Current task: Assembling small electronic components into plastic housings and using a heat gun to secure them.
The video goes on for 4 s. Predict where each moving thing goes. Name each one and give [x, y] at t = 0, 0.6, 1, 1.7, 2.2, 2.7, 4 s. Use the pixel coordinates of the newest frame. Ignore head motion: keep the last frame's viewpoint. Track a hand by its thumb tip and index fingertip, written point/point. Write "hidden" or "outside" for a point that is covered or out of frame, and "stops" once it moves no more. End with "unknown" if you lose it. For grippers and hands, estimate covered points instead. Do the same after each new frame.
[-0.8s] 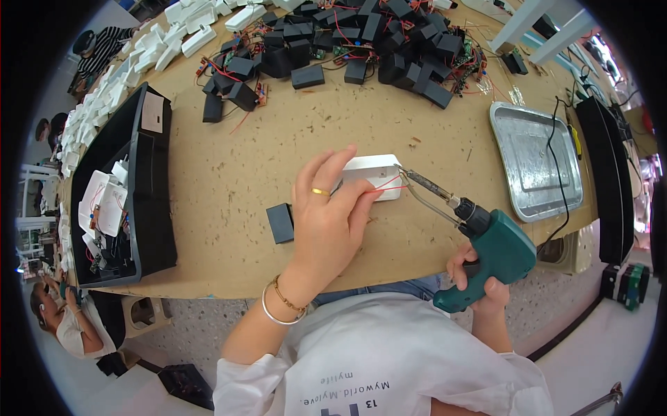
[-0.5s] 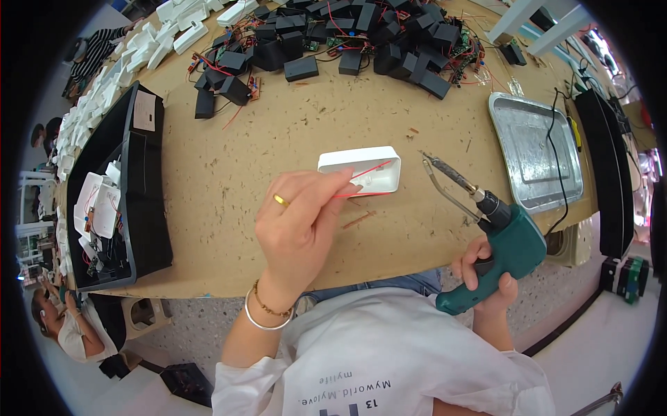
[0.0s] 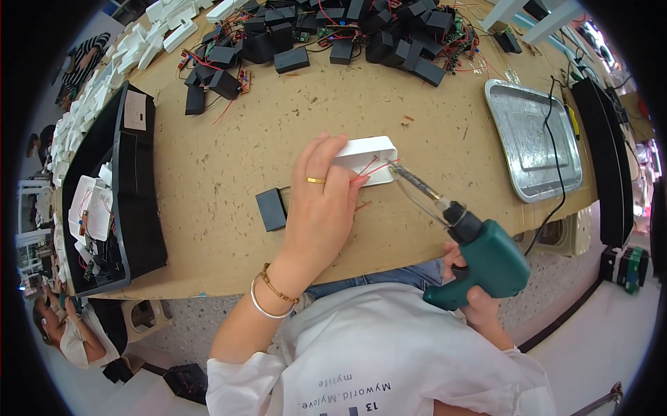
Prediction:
green soldering gun: [484, 250] [477, 267] [492, 260] [451, 259] [449, 250] [451, 247] [454, 246]
left hand: [359, 179]/[349, 180] [360, 173]/[352, 170] [361, 196]/[355, 191] [352, 190]/[350, 188] stops
right hand: [479, 292]/[456, 259] [463, 310]/[451, 270] [476, 302]/[463, 261] [435, 296]/[449, 256] [431, 288]/[434, 270] [431, 287]/[435, 270] [433, 283]/[438, 266]

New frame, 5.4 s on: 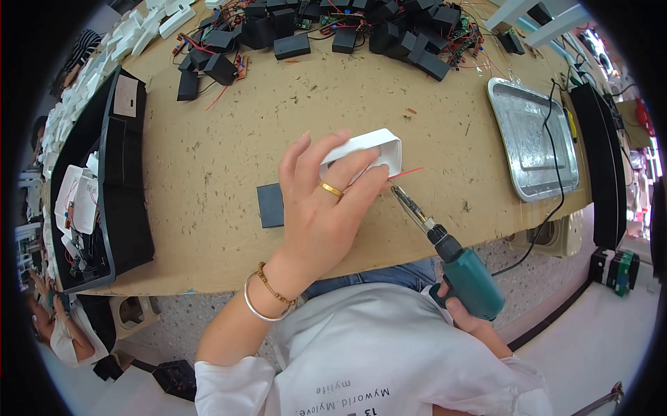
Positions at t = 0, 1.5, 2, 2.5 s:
green soldering gun: [462, 267] [451, 239] [449, 235] [452, 233]
left hand: [375, 189]/[371, 173] [356, 174]/[352, 179] stops
right hand: [442, 301]/[445, 275] [429, 278]/[431, 263] [429, 274]/[431, 260] [430, 274]/[434, 252]

